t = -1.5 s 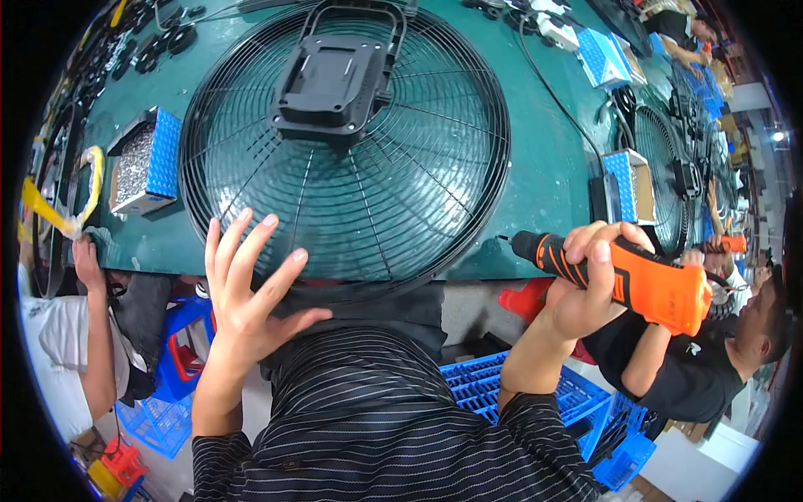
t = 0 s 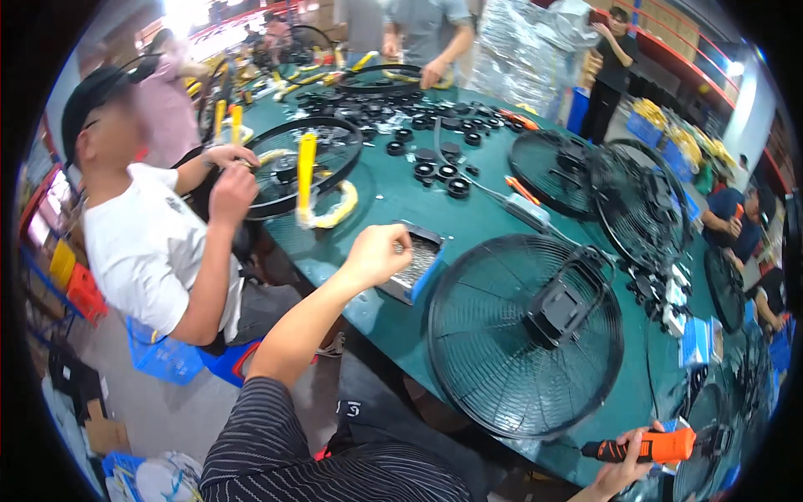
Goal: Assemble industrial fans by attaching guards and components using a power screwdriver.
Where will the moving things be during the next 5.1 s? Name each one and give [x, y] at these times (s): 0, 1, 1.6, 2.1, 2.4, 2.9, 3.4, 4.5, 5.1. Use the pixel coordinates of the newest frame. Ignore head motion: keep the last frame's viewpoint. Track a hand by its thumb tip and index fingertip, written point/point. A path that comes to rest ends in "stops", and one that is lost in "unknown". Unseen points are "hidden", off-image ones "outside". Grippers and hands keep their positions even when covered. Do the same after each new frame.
black wire fan guard with motor: [527, 334] [527, 334] [527, 334] [527, 334] [527, 334] [527, 334] [523, 353] [515, 355] [515, 342]
orange and black power screwdriver: [642, 448] [596, 480] [597, 487] [603, 485] [600, 480] [594, 462] [592, 458] [584, 431] [646, 438]
small silver screw: hidden [489, 456] [501, 466] [511, 468] [539, 439] [544, 422] [542, 420] hidden hidden
left hand: [404, 256]/[404, 248] [483, 456]/[488, 452] [494, 464]/[498, 464] [502, 466]/[512, 460] [511, 451]/[520, 437] [520, 437]/[530, 418] [499, 432]/[521, 395] [496, 433]/[519, 402] [430, 387]/[480, 345]
right hand: [640, 432]/[658, 421] [636, 490]/[656, 453] [635, 496]/[655, 468] [639, 490]/[659, 463] [622, 497]/[653, 471] [594, 488]/[630, 458] [593, 484]/[628, 447] [573, 459]/[599, 420] [658, 439]/[672, 411]

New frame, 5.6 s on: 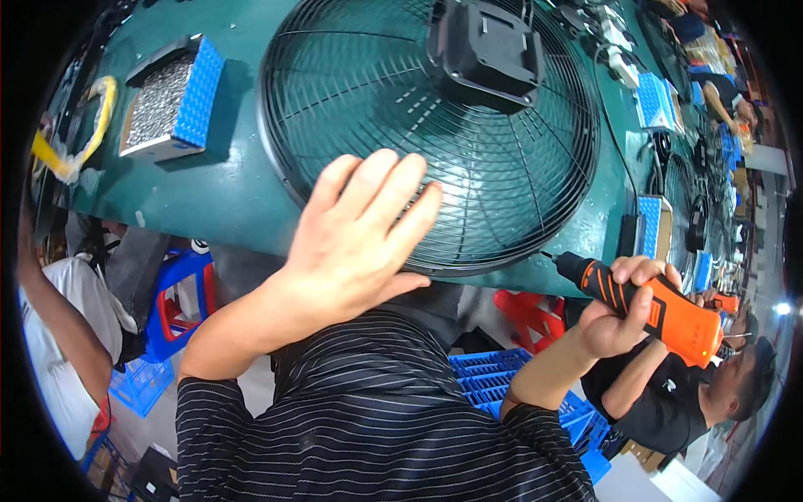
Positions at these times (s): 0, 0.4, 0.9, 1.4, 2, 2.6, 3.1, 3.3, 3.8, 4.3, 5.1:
black wire fan guard with motor: [429, 120] [434, 109] [434, 109] [434, 109] [434, 109] [434, 109] [427, 135] [421, 139] stops
orange and black power screwdriver: [640, 302] [639, 310] [631, 274] [658, 350] [590, 377] [589, 353] [588, 286] [571, 269] [541, 274] [526, 301] [513, 335]
small silver screw: hidden hidden hidden hidden hidden [439, 272] [431, 254] [423, 253] hidden hidden hidden
left hand: [406, 282]/[439, 195] [164, 112]/[156, 91] [183, 99]/[185, 93] [350, 282]/[350, 259] [393, 352]/[399, 329] [432, 283]/[440, 231] [398, 284]/[423, 209] [399, 280]/[423, 208] [401, 271]/[427, 204] [409, 273]/[433, 209] [418, 267]/[436, 212]
right hand: [645, 293]/[670, 262] [624, 284]/[662, 266] [604, 252]/[643, 231] [692, 372]/[710, 313] [656, 420]/[685, 334] [590, 415]/[667, 349] [621, 355]/[650, 238] [622, 340]/[629, 185] [588, 361]/[600, 176] [561, 340]/[574, 148] [486, 372]/[588, 272]

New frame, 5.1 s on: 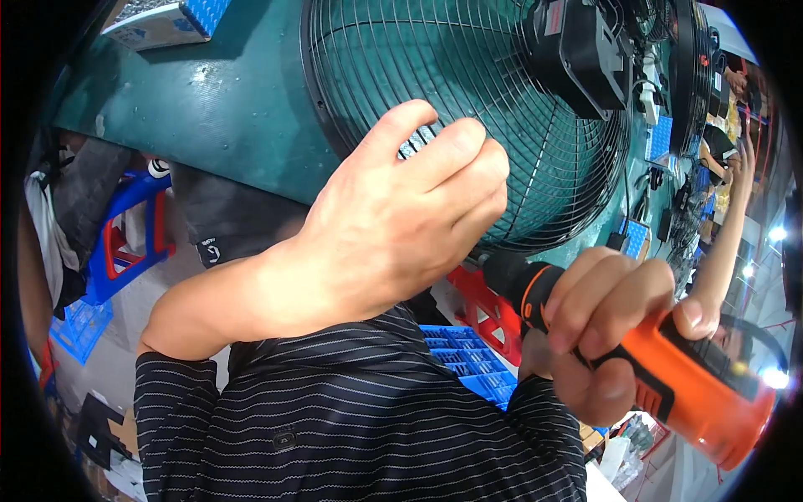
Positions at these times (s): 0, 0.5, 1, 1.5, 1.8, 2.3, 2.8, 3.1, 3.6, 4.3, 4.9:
black wire fan guard with motor: [472, 95] [474, 99] [478, 94] [489, 88] [480, 97] stops
orange and black power screwdriver: [627, 349] [628, 352] [628, 352] [639, 330] [625, 329] [634, 324] [625, 296] [635, 330] [626, 380] [612, 392] [603, 377]
small silver screw: hidden hidden hidden hidden hidden hidden hidden hidden [452, 273] [409, 317] [401, 314]
left hand: [437, 236]/[492, 185] [455, 224]/[494, 185] [434, 237]/[489, 184] [330, 165]/[438, 94] [416, 277]/[467, 206] outside outside [233, 6]/outside [424, 284]/[454, 270] [389, 314]/[412, 306] [386, 314]/[403, 306]
right hand: [576, 379]/[709, 311] [574, 387]/[678, 323] [594, 413]/[620, 400] [652, 324]/[670, 301] [630, 323]/[660, 306] [633, 307]/[660, 294] [617, 275]/[643, 261] [650, 332]/[657, 317] [670, 420]/[710, 379] [633, 437]/[690, 372] [640, 426]/[694, 351]

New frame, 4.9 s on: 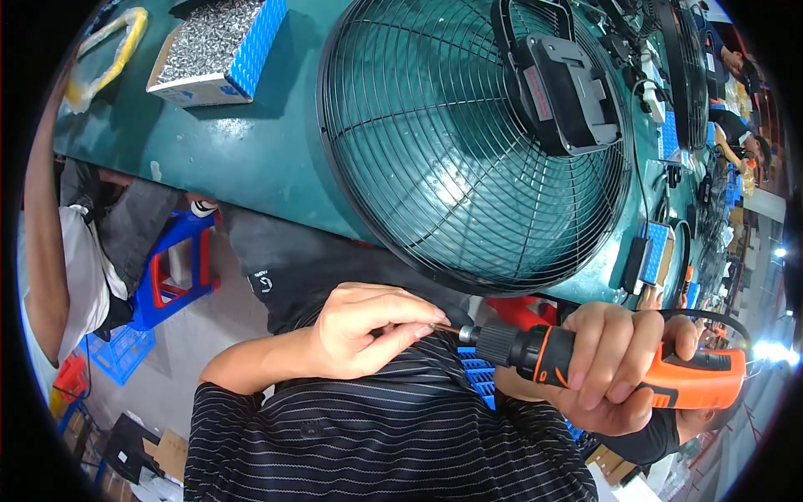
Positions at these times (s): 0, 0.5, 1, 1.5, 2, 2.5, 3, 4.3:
black wire fan guard with motor: [479, 136] [479, 136] [479, 136] [473, 137] [483, 129] [498, 123] [502, 104] [468, 106]
orange and black power screwdriver: [610, 363] [590, 371] [560, 370] [536, 381] [568, 372] [621, 298] [616, 223] [646, 279]
small silver screw: [435, 325] [435, 275] [419, 266] [405, 270] [425, 275] [440, 278] hidden hidden
left hand: [423, 326]/[436, 317] [421, 284]/[426, 246] [390, 277]/[413, 196] [401, 277]/[416, 202] [402, 276]/[423, 199] [361, 216]/[423, 132] [431, 260]/[440, 180] [245, 58]/[239, 52]
right hand: [648, 405]/[696, 330] [566, 435]/[661, 381] [521, 435]/[641, 381] [504, 432]/[607, 406] [537, 428]/[545, 420] [600, 294]/[615, 272] [604, 212]/[601, 201] [633, 256]/[656, 249]

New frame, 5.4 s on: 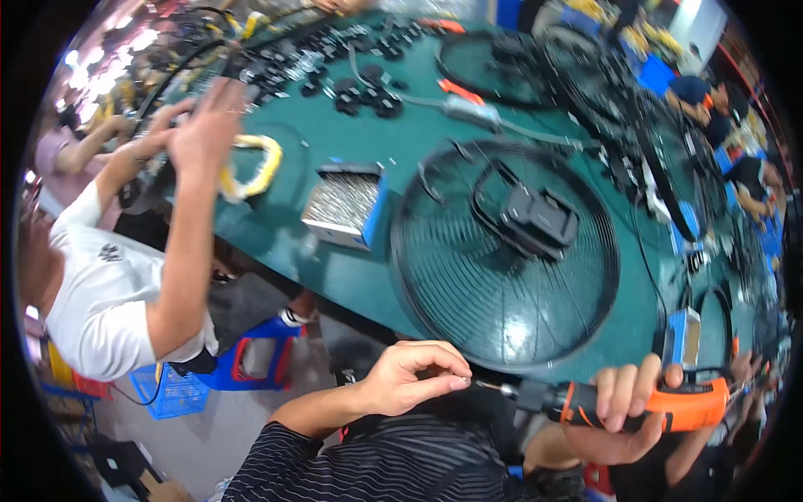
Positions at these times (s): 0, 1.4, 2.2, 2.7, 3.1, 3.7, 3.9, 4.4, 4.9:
orange and black power screwdriver: [622, 404] [543, 375] [461, 372] [457, 338] [449, 366] [450, 361] [455, 349] [499, 350] [640, 361]
small silver screw: [473, 380] [446, 342] [427, 326] [426, 326] [425, 326] hidden hidden hidden [449, 347]
left hand: [458, 382]/[465, 376] [448, 375]/[442, 353] [437, 354]/[448, 290] [428, 348]/[446, 287] [431, 347]/[446, 288] [436, 346]/[448, 294] [437, 344]/[449, 293] [434, 349]/[448, 295] [439, 223]/[411, 183]
right hand: [663, 415]/[676, 368] [555, 413]/[593, 358] [442, 418]/[461, 375] [440, 378]/[464, 320] [433, 408]/[440, 362] [426, 405]/[429, 364] [431, 389]/[438, 352] [480, 399]/[478, 373] [620, 357]/[630, 340]

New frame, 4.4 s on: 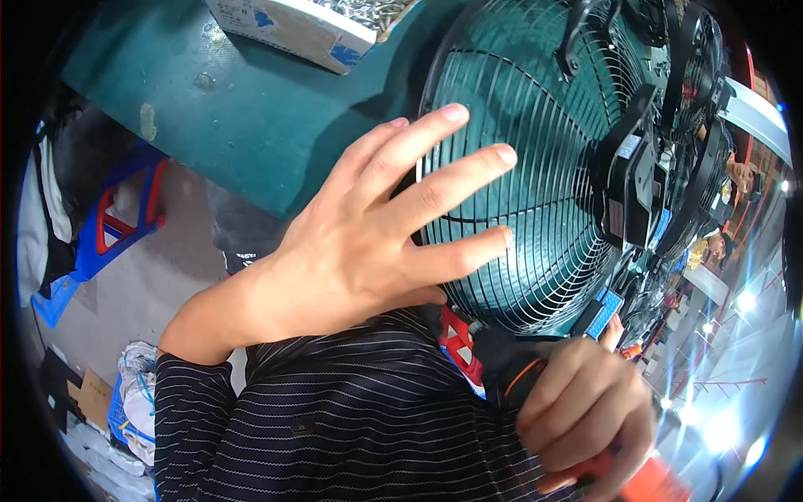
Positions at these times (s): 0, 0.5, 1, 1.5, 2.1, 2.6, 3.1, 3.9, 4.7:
black wire fan guard with motor: [537, 173] [527, 165] [570, 195] [572, 186] stops
orange and black power screwdriver: [580, 424] [593, 351] [610, 283] [595, 368] [603, 349] [606, 412] [597, 430] [579, 434] [578, 423]
small silver screw: hidden hidden hidden hidden hidden [486, 344] [493, 361] [509, 358] [510, 321]
left hand: [416, 291]/[497, 243] [527, 95]/outside [452, 228]/[438, 134] outside outside [466, 346]/[473, 341] [481, 365]/[482, 354] [446, 326]/[465, 310] [441, 294]/[512, 243]
right hand: [542, 476]/[578, 489] [582, 338]/[592, 323] [620, 270]/[611, 263] [586, 344]/[609, 338] [605, 332]/[623, 328] [623, 433]/[636, 415] [612, 450]/[639, 426] [577, 467]/[617, 439] [559, 480]/[624, 456]

